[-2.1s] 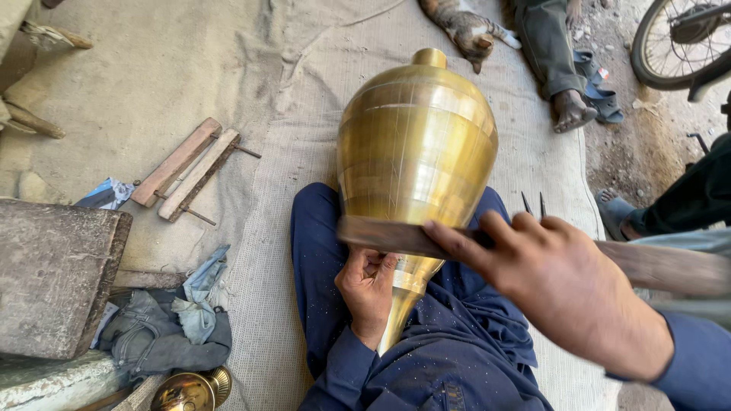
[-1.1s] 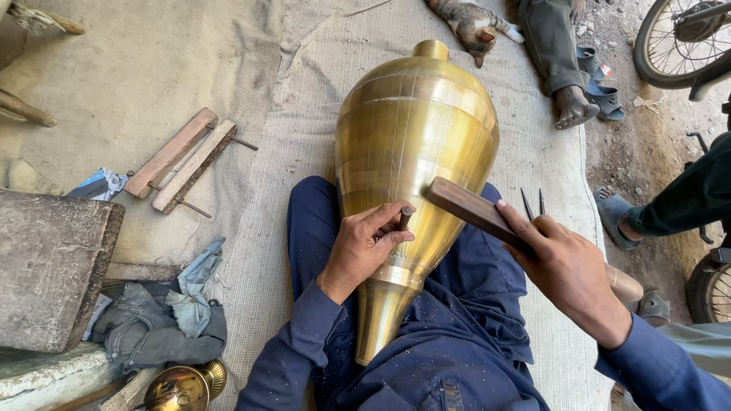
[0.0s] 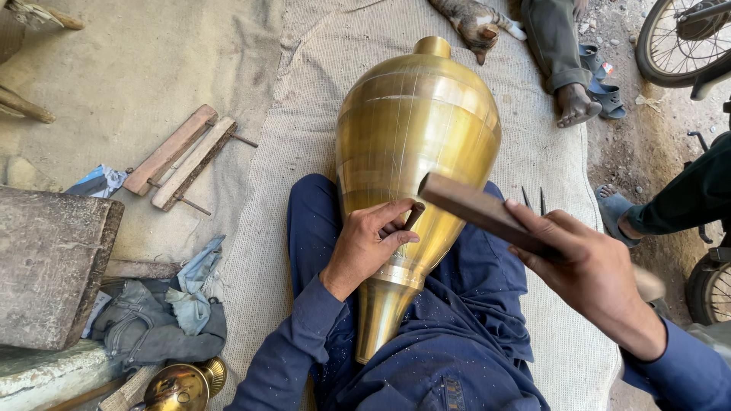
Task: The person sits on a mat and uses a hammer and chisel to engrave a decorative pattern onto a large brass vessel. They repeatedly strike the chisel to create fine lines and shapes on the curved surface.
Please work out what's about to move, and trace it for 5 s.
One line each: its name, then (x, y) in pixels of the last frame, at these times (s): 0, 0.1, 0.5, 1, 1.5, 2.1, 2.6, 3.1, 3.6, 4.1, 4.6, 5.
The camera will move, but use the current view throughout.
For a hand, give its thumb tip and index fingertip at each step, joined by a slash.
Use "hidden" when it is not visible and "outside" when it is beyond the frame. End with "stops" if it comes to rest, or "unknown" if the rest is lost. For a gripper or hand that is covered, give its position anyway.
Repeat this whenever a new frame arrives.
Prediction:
dark wooden striking stick: (537, 234) (532, 231) (529, 231) (553, 237) (533, 222) (520, 245) (512, 227) (552, 266) (527, 222) (484, 224) (563, 239) (523, 243)
small metal chisel: (411, 219) (410, 219) (408, 222) (398, 226) (372, 230) hidden hidden (406, 224) (373, 223) (384, 217) (395, 211) (411, 210)
left hand: (416, 238)/(417, 202) (416, 238)/(416, 201) (413, 240)/(414, 204) (408, 238)/(399, 220) (391, 232)/(370, 216) (390, 233)/(374, 226) (404, 229)/(391, 218) (414, 234)/(407, 204) (390, 225)/(368, 207) (393, 224)/(377, 219) (408, 219)/(399, 197) (416, 225)/(419, 194)
right hand: (518, 259)/(517, 209) (517, 258)/(525, 195) (515, 264)/(521, 199) (514, 253)/(485, 202) (511, 238)/(448, 191) (478, 255)/(419, 214) (489, 251)/(454, 198) (515, 276)/(496, 217) (499, 233)/(476, 176) (479, 242)/(412, 202) (509, 252)/(482, 195) (507, 256)/(512, 203)

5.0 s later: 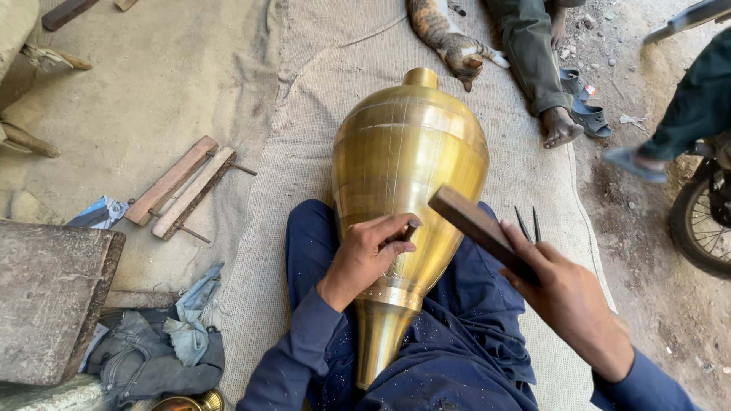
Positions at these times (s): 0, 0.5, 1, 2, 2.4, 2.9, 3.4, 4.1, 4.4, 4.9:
dark wooden striking stick: (520, 263) (521, 273) (525, 234) (549, 241) (562, 260) (535, 261) (525, 306) (524, 272) stops
small metal chisel: (408, 232) (420, 239) (401, 230) (394, 241) (399, 240) (330, 245) (318, 261) (326, 259) (324, 258) (319, 258)
left hand: (413, 246)/(415, 216) (419, 255)/(432, 224) (412, 246)/(405, 213) (408, 248)/(395, 221) (410, 250)/(403, 225) (347, 248)/(333, 230) (333, 260)/(318, 248) (336, 259)/(320, 250) (334, 259)/(317, 249) (328, 260)/(310, 248)
right hand: (504, 275)/(506, 223) (499, 291)/(523, 244) (497, 253)/(509, 184) (516, 257)/(473, 209) (514, 275)/(489, 222) (503, 272)/(530, 232) (509, 294)/(518, 262) (492, 128)/(460, 141) (486, 121)/(464, 135) (471, 100)/(445, 117)

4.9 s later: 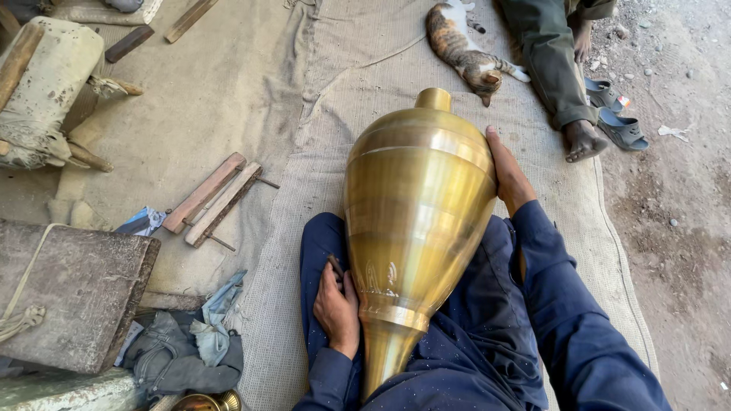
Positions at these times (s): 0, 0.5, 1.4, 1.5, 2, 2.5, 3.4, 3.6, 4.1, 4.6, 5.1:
dark wooden striking stick: (522, 265) (522, 286) (545, 307) (520, 314) (534, 303) (545, 290) (537, 286) (537, 284) (541, 273) (514, 262) (542, 288)
small metal chisel: (337, 268) (334, 271) (441, 249) (444, 250) (448, 249) (439, 243) (428, 239) (425, 239) (422, 242) (417, 244) (415, 256)
left hand: (345, 270)/(329, 259) (347, 272)/(336, 264) (435, 267)/(457, 235) (437, 268)/(462, 236) (439, 268)/(458, 238) (436, 263)/(453, 227) (430, 258)/(432, 223) (429, 258)/(430, 224) (429, 261)/(426, 227) (427, 265)/(421, 228) (424, 268)/(417, 233)
right hand: (488, 115)/(464, 132) (506, 263)/(514, 249) (533, 330)/(565, 288) (509, 339)/(533, 296) (516, 334)/(552, 286) (531, 310)/(568, 255) (529, 311)/(520, 251) (529, 309)/(523, 248) (533, 295)/(523, 241) (525, 285)/(526, 221) (530, 308)/(506, 254)

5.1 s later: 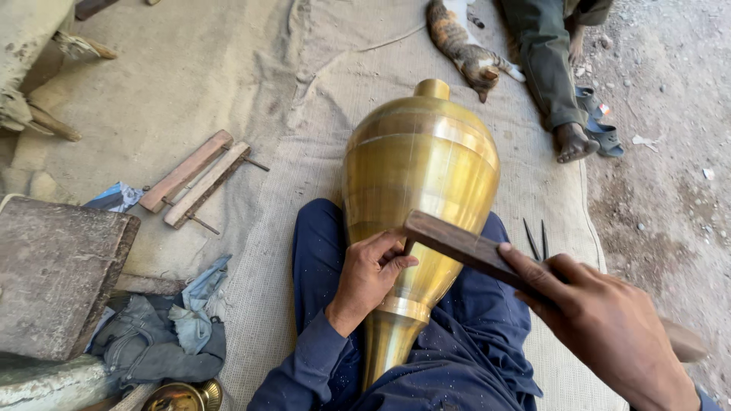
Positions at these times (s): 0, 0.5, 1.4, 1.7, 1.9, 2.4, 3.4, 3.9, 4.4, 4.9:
dark wooden striking stick: (548, 284) (537, 279) (543, 301) (532, 313) (526, 316) (526, 323) (527, 310) (505, 235) (501, 227) (539, 254)
small metal chisel: (408, 248) (410, 248) (412, 256) (414, 259) (414, 261) (418, 269) (381, 241) (385, 238) (393, 232) (400, 238)
left hand: (416, 260)/(411, 225) (418, 265)/(415, 230) (418, 273)/(419, 241) (418, 275)/(419, 243) (417, 276)/(421, 246) (416, 283)/(428, 255) (399, 244)/(381, 227) (403, 241)/(386, 222) (408, 240)/(394, 220) (412, 241)/(397, 212)
right hand: (519, 303)/(500, 250) (517, 301)/(516, 243) (521, 315)/(547, 253) (518, 339)/(518, 285) (522, 346)/(518, 290) (516, 351)/(533, 297) (506, 328)/(515, 274) (481, 259)/(468, 200) (485, 259)/(454, 203) (508, 273)/(470, 222)

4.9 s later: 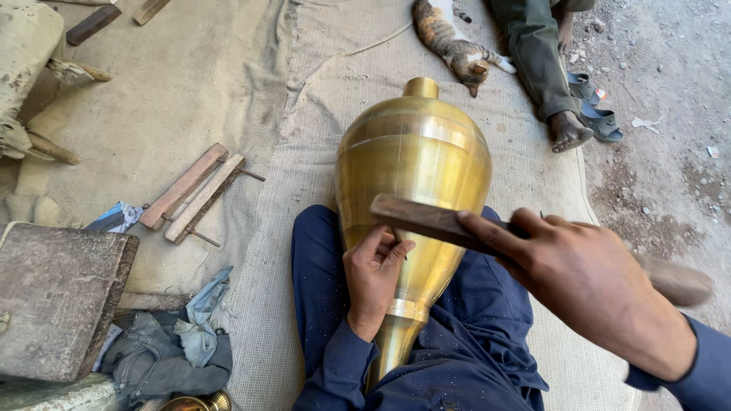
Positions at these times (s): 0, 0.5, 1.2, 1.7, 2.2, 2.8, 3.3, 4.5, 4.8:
dark wooden striking stick: (537, 247) (541, 246) (531, 262) (546, 285) (536, 292) (544, 296) (527, 286) (547, 300) (525, 289)
small metal chisel: (399, 239) (403, 238) (408, 236) (409, 244) (409, 253) (409, 253) (409, 251) (406, 264) (403, 262)
left hand: (411, 241)/(394, 213) (416, 246)/(404, 214) (420, 257)/(413, 222) (420, 257)/(413, 222) (422, 262)/(418, 225) (420, 269)/(416, 231) (420, 265)/(414, 231) (419, 273)/(413, 247) (418, 272)/(407, 255)
right hand: (507, 267)/(466, 218) (510, 265)/(481, 213) (520, 287)/(514, 226) (513, 305)/(501, 246) (511, 315)/(508, 257) (513, 316)/(503, 263) (514, 309)/(515, 247) (522, 321)/(499, 269) (512, 316)/(506, 252)

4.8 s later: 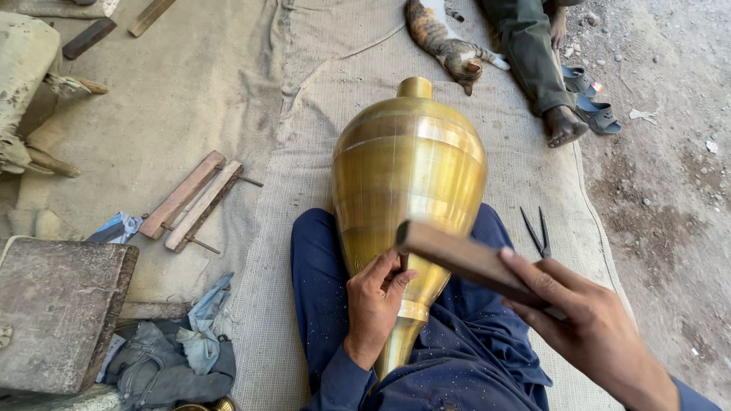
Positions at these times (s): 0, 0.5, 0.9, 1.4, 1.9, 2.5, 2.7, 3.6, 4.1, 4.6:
dark wooden striking stick: (525, 285) (530, 291) (509, 283) (530, 272) (522, 245) (516, 218) (524, 225) (520, 239) (537, 254) (531, 258)
small metal chisel: (403, 263) (400, 267) (386, 265) (370, 262) (384, 242) (391, 236) (396, 235) (406, 240) (409, 245) (410, 250)
left hand: (418, 272)/(407, 255) (414, 274)/(404, 255) (410, 278)/(403, 262) (389, 266)/(375, 249) (399, 248)/(384, 228) (407, 246)/(391, 220) (411, 247)/(398, 219) (417, 256)/(410, 225) (418, 261)/(412, 228) (420, 266)/(416, 231)
right hand: (514, 313)/(505, 249) (512, 318)/(495, 257) (513, 317)/(493, 258) (512, 298)/(495, 235) (501, 257)/(487, 202) (492, 246)/(466, 188) (497, 256)/(471, 194) (503, 266)/(499, 198) (510, 277)/(490, 222) (515, 287)/(503, 235)

